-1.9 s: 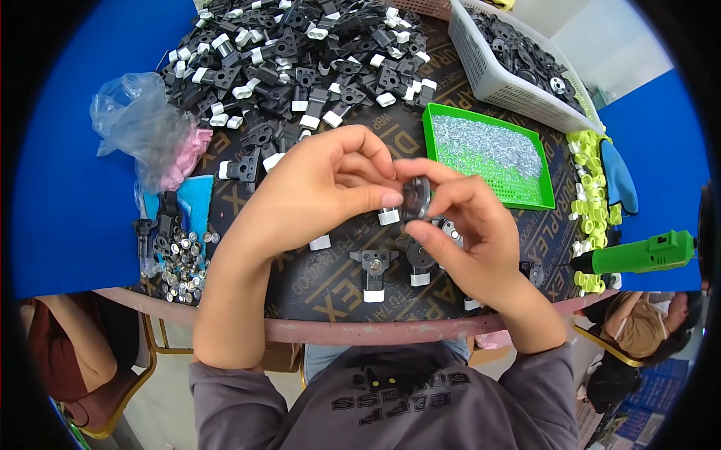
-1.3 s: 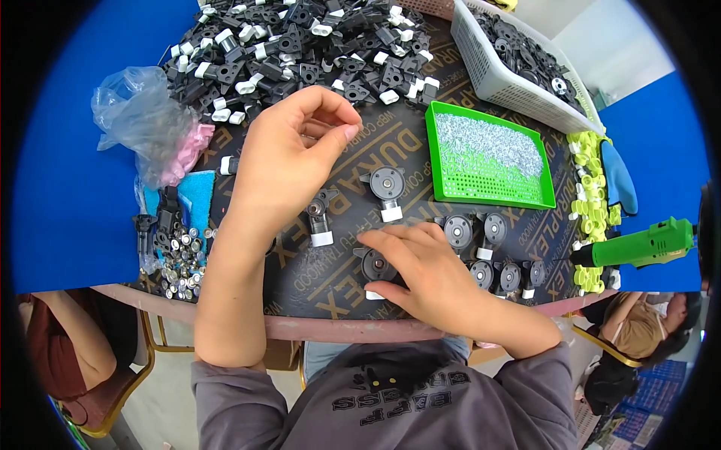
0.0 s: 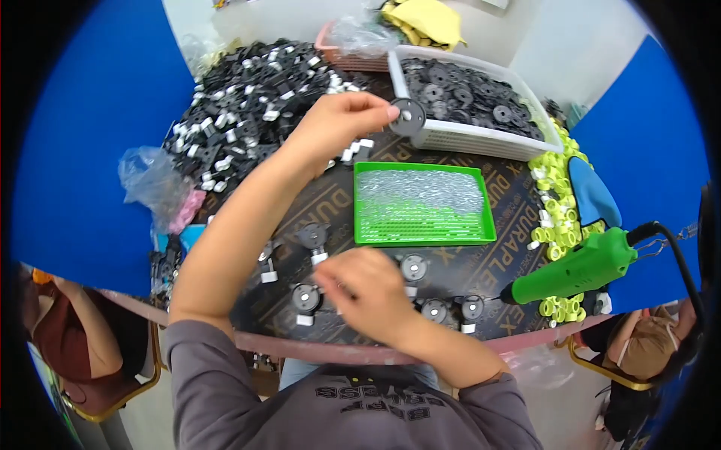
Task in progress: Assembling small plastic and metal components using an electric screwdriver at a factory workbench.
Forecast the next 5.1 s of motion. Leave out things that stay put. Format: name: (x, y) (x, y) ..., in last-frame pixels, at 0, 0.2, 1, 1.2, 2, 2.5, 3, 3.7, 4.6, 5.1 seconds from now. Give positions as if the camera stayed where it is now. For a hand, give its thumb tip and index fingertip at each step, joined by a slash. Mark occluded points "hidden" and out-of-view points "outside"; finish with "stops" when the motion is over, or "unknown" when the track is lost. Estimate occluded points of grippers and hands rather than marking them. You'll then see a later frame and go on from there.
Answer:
green electric screwdriver: (575, 270) (575, 270) (575, 270) (575, 270) (575, 270) (575, 270) (575, 270) (564, 272) (560, 215) (543, 209)
black round plastic disc: (406, 116) (336, 235) (270, 249) (278, 230) (271, 246) (273, 255) stops
left hand: (396, 115)/(392, 117) (325, 233)/(318, 226) (279, 283)/(243, 230) (278, 285)/(258, 246) (284, 289)/(248, 238) (281, 284)/(243, 232) (282, 283)/(242, 232) (273, 281)/(259, 238) (416, 304)/(425, 281) (411, 306)/(423, 287)
right hand: (322, 281)/(324, 269) (340, 273)/(353, 231) (281, 265)/(273, 234) (285, 249)/(285, 214) (285, 263)/(273, 229) (284, 272)/(278, 241) (286, 272)/(278, 243) (518, 297)/(554, 232) (499, 201)/(522, 181) (479, 199)/(497, 183)

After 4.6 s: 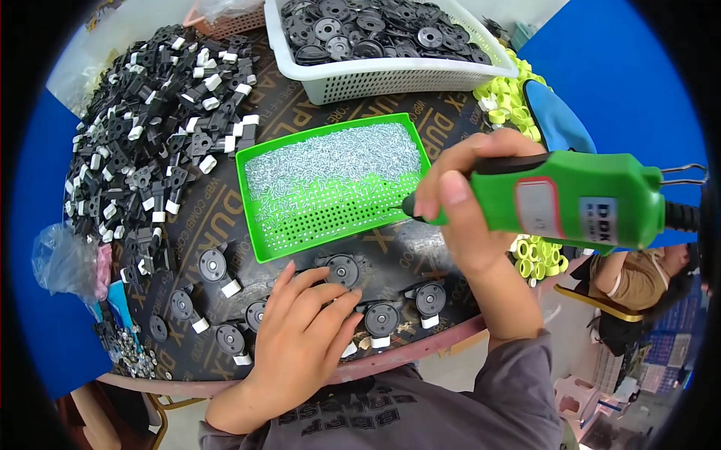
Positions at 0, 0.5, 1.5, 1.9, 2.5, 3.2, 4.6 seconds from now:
green electric screwdriver: (552, 200) (509, 174) (569, 361) (559, 356) (562, 344) (563, 331) (571, 326)
left hand: (353, 322)/(355, 295) (349, 324)/(355, 302) (426, 316)/(424, 281) (427, 315)/(424, 282) (427, 316)/(426, 282) (427, 315)/(430, 281) (428, 314)/(432, 288)
right hand: (437, 174)/(475, 137) (406, 168)/(431, 140) (488, 332)/(538, 307) (483, 333)/(529, 312) (485, 324)/(531, 301) (490, 327)/(533, 299) (511, 324)/(542, 293)

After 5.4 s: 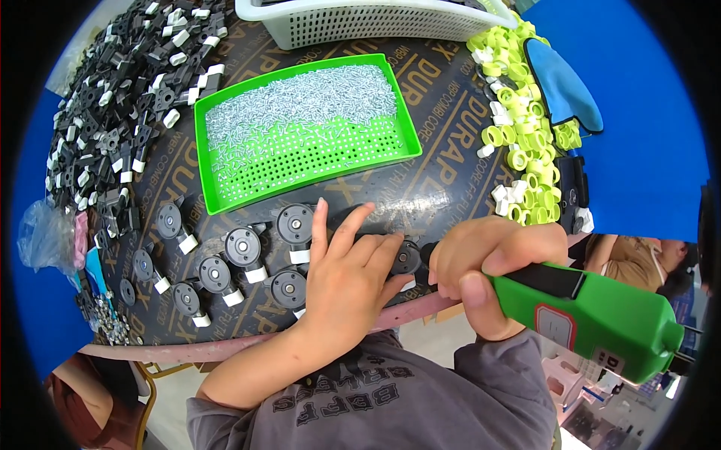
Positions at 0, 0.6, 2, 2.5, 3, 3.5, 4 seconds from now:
green electric screwdriver: (569, 312) (579, 129) (570, 263) (551, 256) (585, 151) (516, 102) (579, 286)
black disc assembly with white tip: (406, 258) (400, 230) (393, 221) (387, 220) (395, 217) (389, 215) (391, 212)
left hand: (399, 277)/(396, 237) (395, 254)/(390, 210) (386, 240)/(379, 203) (384, 243)/(379, 203) (392, 241)/(382, 199) (389, 241)/(379, 193) (391, 236)/(384, 192)
right hand: (449, 284)/(487, 273) (465, 94)/(504, 59) (425, 247)/(465, 205) (428, 206)/(466, 178) (492, 112)/(536, 77) (411, 94)/(434, 61) (466, 255)/(526, 209)

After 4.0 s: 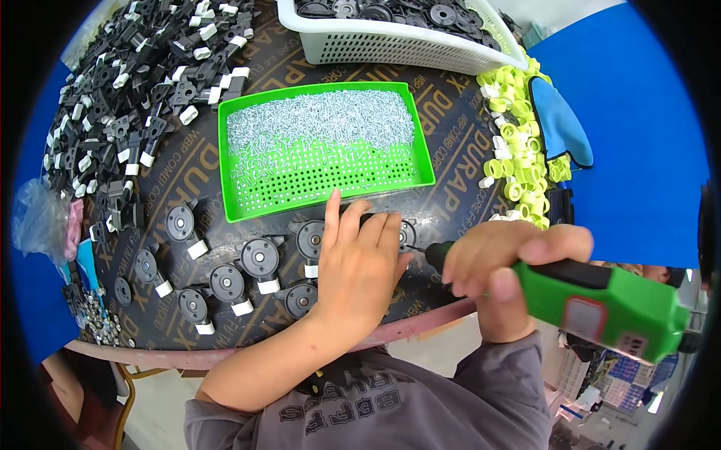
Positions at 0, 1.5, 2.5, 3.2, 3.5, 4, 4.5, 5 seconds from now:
green electric screwdriver: (575, 301) (517, 148) (522, 300) (503, 235) (553, 209) (514, 166) (524, 311) (505, 240)
black disc assembly with white tip: (312, 240) (320, 240) (339, 239) (341, 237) (347, 236) (345, 232) stops
left hand: (400, 257)/(399, 216) (313, 265)/(311, 221) (338, 264)/(333, 218) (339, 262)/(335, 218) (342, 261)/(335, 217) (345, 260)/(332, 212) (343, 257)/(333, 215) (341, 258)/(332, 218)
right hand: (496, 279)/(537, 245) (424, 124)/(453, 101) (404, 263)/(466, 222) (367, 216)/(411, 191) (451, 169)/(500, 134) (419, 137)/(449, 113) (395, 257)/(454, 225) (351, 215)/(380, 187)

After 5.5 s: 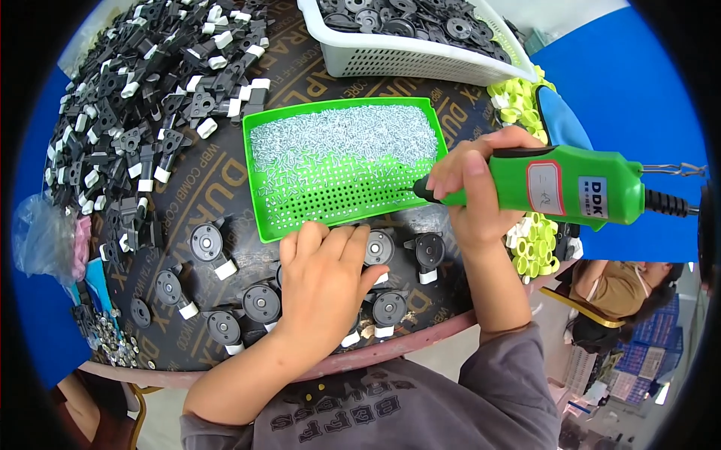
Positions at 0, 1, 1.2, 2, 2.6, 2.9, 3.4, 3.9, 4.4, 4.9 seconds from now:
green electric screwdriver: (543, 183) (553, 326) (549, 321) (567, 287) (546, 182) (549, 188) (549, 376) (545, 360) (601, 272) (550, 182)
black disc assembly with white tip: (389, 307) (389, 307) (389, 307) (389, 307) (394, 308) (396, 296) stops
left hand: (378, 274)/(367, 231) (374, 274)/(368, 227) (376, 272)/(367, 230) (376, 270)/(364, 229) (388, 334)/(393, 294) (392, 320)/(394, 281) (388, 315)/(393, 278) (387, 316)/(392, 279) (392, 315)/(391, 276) (391, 316)/(386, 273)
right hand: (471, 155)/(497, 132) (449, 307)/(502, 274) (433, 300)/(478, 274) (466, 262)/(509, 229) (474, 148)/(497, 129) (483, 155)/(509, 135) (459, 347)/(508, 330) (449, 330)/(487, 314) (533, 236)/(559, 205) (478, 148)/(501, 129)

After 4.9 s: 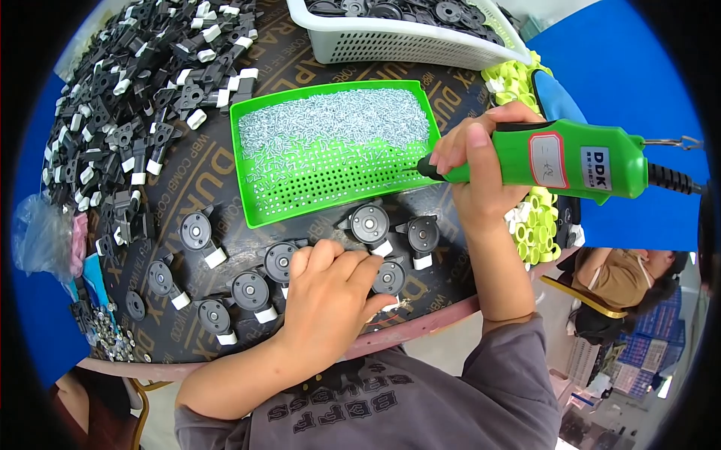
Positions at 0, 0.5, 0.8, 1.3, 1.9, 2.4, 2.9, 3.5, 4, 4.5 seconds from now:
green electric screwdriver: (546, 157) (604, 348) (544, 348) (533, 342) (548, 154) (577, 359) (547, 370) (536, 361) (542, 142) (538, 148)
left hand: (385, 304)/(379, 259) (383, 299)/(379, 257) (383, 298)/(378, 267) (385, 298)/(373, 277) (391, 304)/(379, 261) (387, 301)/(388, 255) (391, 296)/(386, 258) (389, 294)/(384, 264) (315, 308)/(309, 277) (337, 329)/(314, 291)
right hand: (468, 124)/(492, 104) (529, 320)/(578, 282) (425, 321)/(464, 304) (419, 316)/(466, 290) (476, 125)/(498, 105) (509, 346)/(559, 314) (453, 341)/(502, 324) (436, 329)/(475, 317) (463, 113)/(487, 100) (461, 117)/(487, 100)

